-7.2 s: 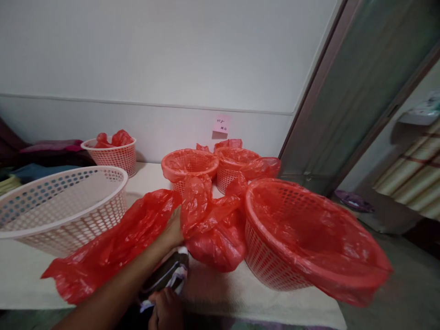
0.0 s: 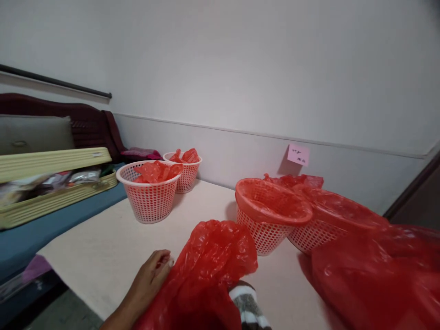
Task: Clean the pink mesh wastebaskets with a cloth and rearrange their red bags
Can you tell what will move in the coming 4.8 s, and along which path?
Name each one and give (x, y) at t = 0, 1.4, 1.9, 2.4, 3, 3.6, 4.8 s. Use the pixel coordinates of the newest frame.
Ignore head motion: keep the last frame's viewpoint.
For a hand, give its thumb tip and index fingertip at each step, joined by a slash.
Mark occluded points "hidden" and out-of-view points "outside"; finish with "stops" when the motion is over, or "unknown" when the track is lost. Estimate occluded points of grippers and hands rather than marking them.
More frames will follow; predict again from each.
pink mesh wastebasket: (268, 225) (268, 225) (268, 225) (268, 225) (268, 225) (267, 224) outside
red plastic bag: (203, 275) (194, 272) (194, 272) (202, 277) (200, 272) (201, 278) (200, 286)
red plastic bag: (272, 201) (272, 201) (272, 201) (272, 201) (272, 201) (272, 201) outside

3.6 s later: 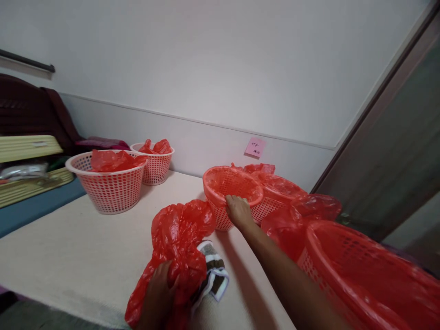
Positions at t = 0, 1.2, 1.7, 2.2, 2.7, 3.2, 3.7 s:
pink mesh wastebasket: (228, 204) (256, 302) outside outside outside hidden hidden
red plastic bag: (173, 257) (170, 261) (146, 309) stops
red plastic bag: (232, 185) (265, 271) (266, 277) (271, 306) (269, 309) outside outside
left hand: (176, 275)/(175, 260) (175, 271)/(172, 260) (192, 292)/(198, 286) (208, 279)/(187, 284) (202, 261)/(191, 237) outside outside
right hand: (229, 202)/(227, 201) outside outside outside outside outside outside

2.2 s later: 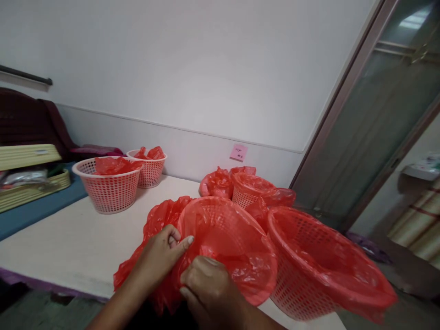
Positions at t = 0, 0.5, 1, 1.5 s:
pink mesh wastebasket: (227, 255) (227, 256) (218, 241) (218, 241)
red plastic bag: (228, 249) (227, 251) (239, 251) (237, 268)
left hand: (190, 236)/(177, 243) (185, 222)/(179, 213) (212, 266)/(226, 281) (189, 317)/(199, 286)
right hand: (184, 286)/(185, 295) (187, 286)/(181, 292) (211, 289)/(201, 292) (256, 306)/(249, 300)

